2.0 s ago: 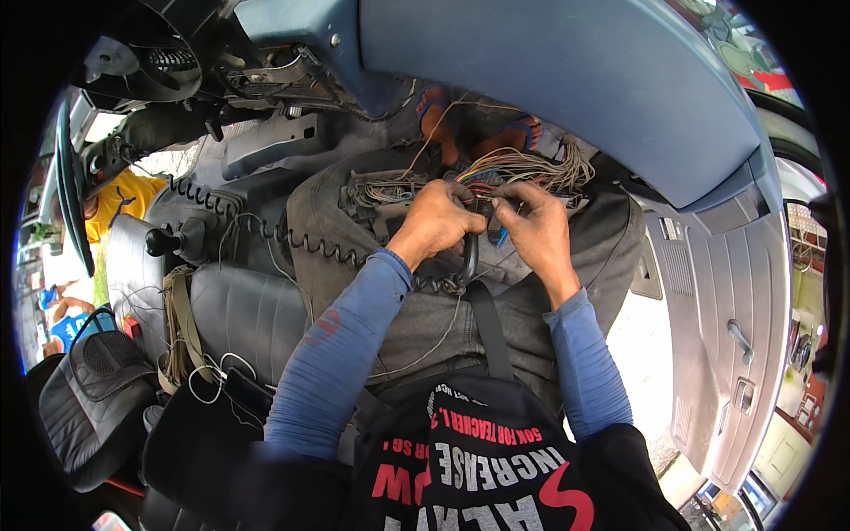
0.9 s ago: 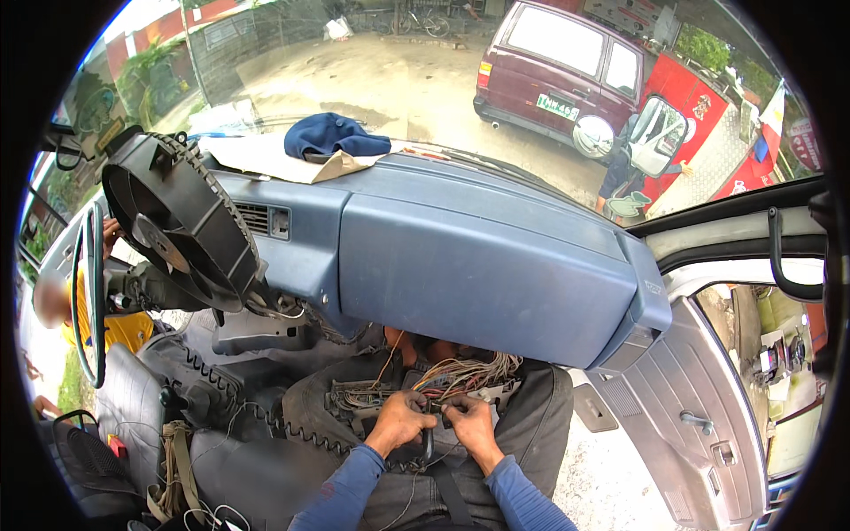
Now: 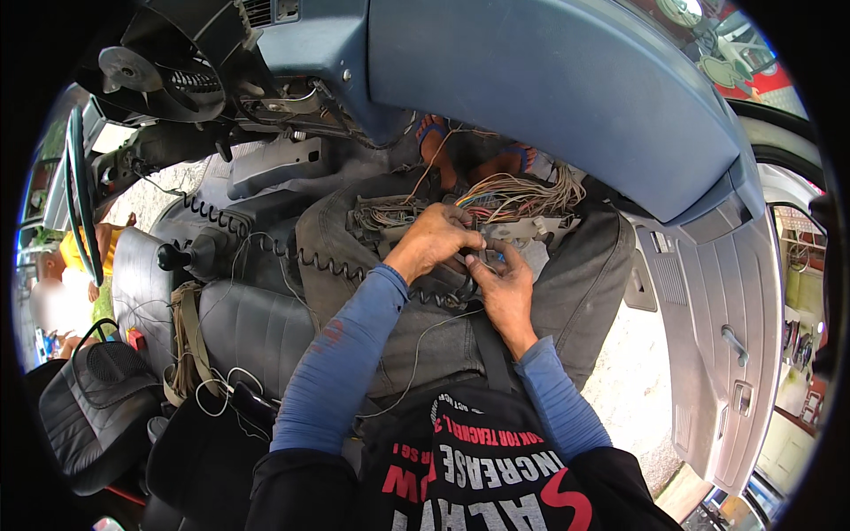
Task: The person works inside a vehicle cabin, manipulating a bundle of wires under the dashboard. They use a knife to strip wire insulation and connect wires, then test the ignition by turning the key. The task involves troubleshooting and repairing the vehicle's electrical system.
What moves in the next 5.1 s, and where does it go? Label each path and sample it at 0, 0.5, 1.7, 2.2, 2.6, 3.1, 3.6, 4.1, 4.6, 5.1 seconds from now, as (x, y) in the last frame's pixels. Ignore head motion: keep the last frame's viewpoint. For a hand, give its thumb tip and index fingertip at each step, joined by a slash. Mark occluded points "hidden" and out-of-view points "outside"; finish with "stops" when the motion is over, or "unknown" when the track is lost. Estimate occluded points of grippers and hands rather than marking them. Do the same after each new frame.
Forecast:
test light probe with coiled cord: (470, 272) (472, 263) (478, 271) (476, 267) (475, 267) (474, 273) (470, 274) (466, 282) (472, 276) (447, 292)
thin white jumper wire: (417, 348) (417, 349) (441, 359) (437, 349) (442, 346) (444, 334) (433, 344) (425, 357) (445, 334) (465, 312)
left hand: (478, 237)/(468, 222) (465, 215)/(471, 222) (482, 244)/(469, 221) (482, 242)/(468, 218) (482, 243)/(473, 222) (481, 248)/(471, 226) (476, 250)/(466, 228) (473, 284)/(466, 239) (478, 279)/(473, 253) (448, 303)/(452, 282)
right hand: (470, 258)/(480, 246) (469, 258)/(476, 247) (516, 231)/(511, 233) (495, 221)/(497, 219) (496, 225)/(501, 219) (490, 227)/(492, 229) (504, 234)/(501, 237) (525, 258)/(497, 268) (498, 267)/(498, 260) (468, 286)/(469, 273)

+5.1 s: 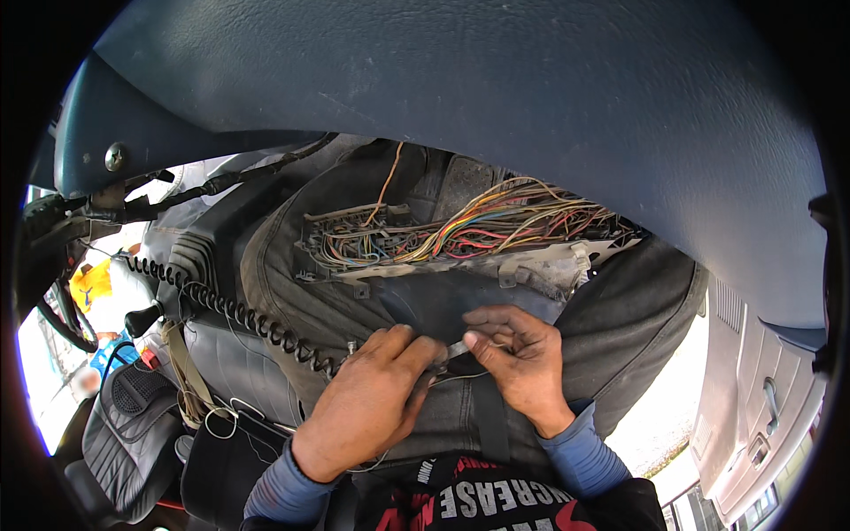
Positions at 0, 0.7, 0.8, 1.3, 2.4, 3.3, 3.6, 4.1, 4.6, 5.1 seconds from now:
test light probe with coiled cord: (432, 361) (362, 371) (349, 372) (305, 376) stops
fuse box with multicolored wire bundle: (462, 243) (462, 243) (475, 234) (482, 235) stops
thin white jumper wire: (458, 377) (402, 421) (416, 408) (427, 397) stops
left hand: (431, 379)/(436, 352) (422, 267)/(414, 215) (477, 235)/(470, 181) (477, 244)/(469, 198) (468, 228)/(467, 208) (465, 229)/(475, 197) (468, 230)/(478, 195) (452, 234)/(452, 217) (455, 225)/(449, 212) (468, 241)/(464, 199)
right hand: (466, 337)/(468, 316) (490, 325)/(473, 307) (502, 312)/(497, 282) (512, 293)/(514, 243) (508, 307)/(511, 255) stops

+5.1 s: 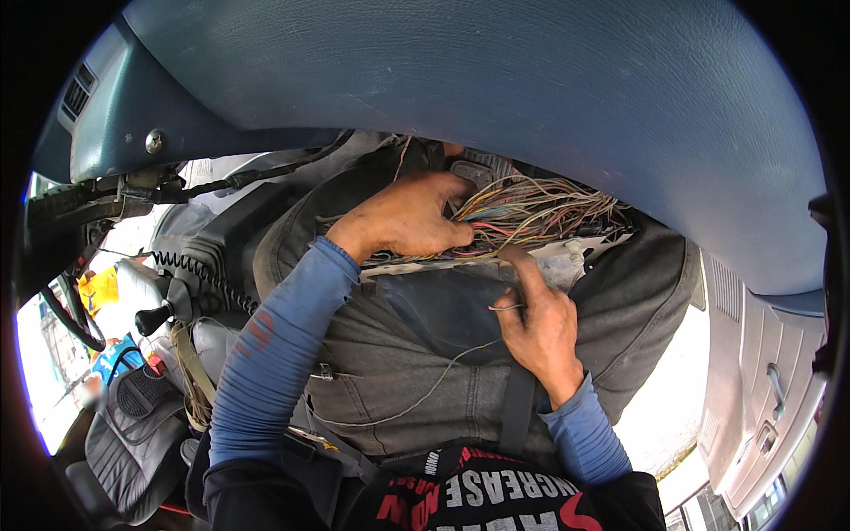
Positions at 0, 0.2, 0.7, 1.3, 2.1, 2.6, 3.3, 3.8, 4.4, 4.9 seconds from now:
fuse box with multicolored wire bundle: (481, 228) (488, 229) (467, 224) (449, 231) (463, 228) (459, 227) stops
left hand: (467, 238)/(464, 201) (474, 246)/(468, 202) (106, 280)/(123, 265) (80, 272)/(86, 261) (88, 264)/(93, 256) (79, 270)/(85, 266) (73, 269)/(81, 268) (66, 287)/(81, 266) (66, 290)/(81, 266) (80, 285)/(87, 259)
right hand: (507, 298)/(508, 246) (515, 294)/(514, 244) (526, 281)/(520, 233) (491, 285)/(497, 241) stops

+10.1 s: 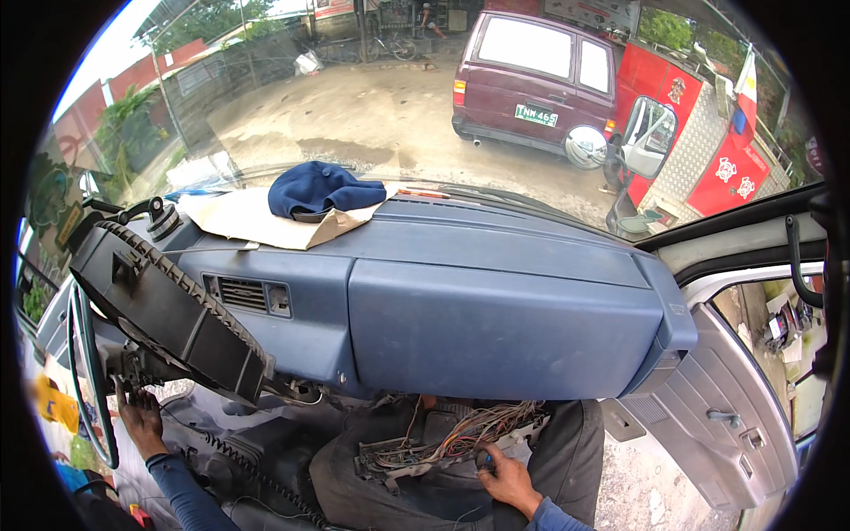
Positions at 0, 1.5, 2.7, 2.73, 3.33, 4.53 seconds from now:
left hand: (117, 380)/(128, 383) (116, 375)/(127, 380) (104, 382)/(110, 372) (105, 380)/(110, 370) (105, 375)/(112, 368) (131, 433)/(118, 424)
right hand: (483, 472)/(481, 445) (483, 473)/(482, 445) (483, 475)/(478, 446) (483, 476)/(479, 446) (488, 471)/(490, 440) (495, 460)/(487, 432)

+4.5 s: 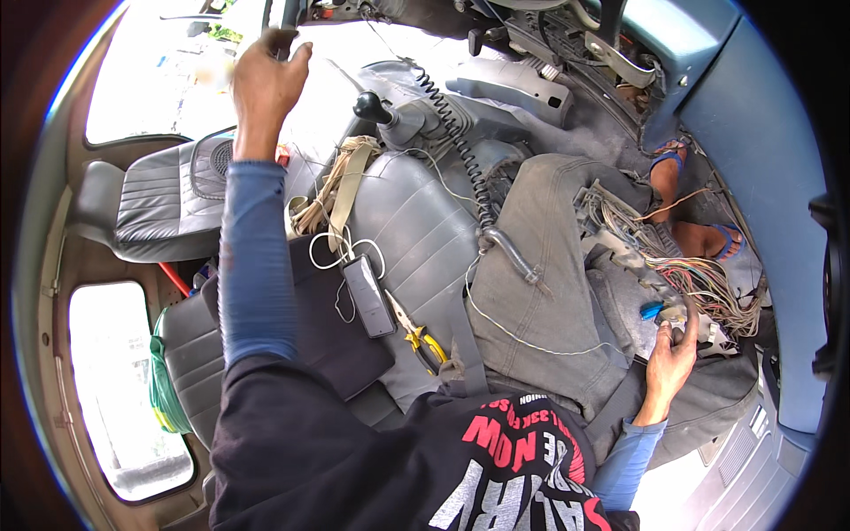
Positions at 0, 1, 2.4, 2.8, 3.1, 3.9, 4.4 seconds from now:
fuse box with multicolored wire bundle: (657, 272) (661, 275) (658, 270) (657, 273) (659, 273) (675, 267) (687, 273)
thin white jumper wire: (531, 345) (542, 354) (569, 346) (573, 348) (574, 347) (570, 341) (587, 336)
left hand: (309, 42)/(295, 36) (334, 12)/outside (299, 18)/(292, 9) (282, 25)/(281, 16) (275, 33)/(281, 20) (626, 277)/(672, 225) (686, 274)/(670, 229)
right hand: (668, 328)/(691, 298) (666, 333)/(689, 304) (659, 324)/(685, 296) (648, 332)/(682, 300) (646, 331)/(682, 298) (673, 308)/(685, 290) (710, 352)/(709, 336)

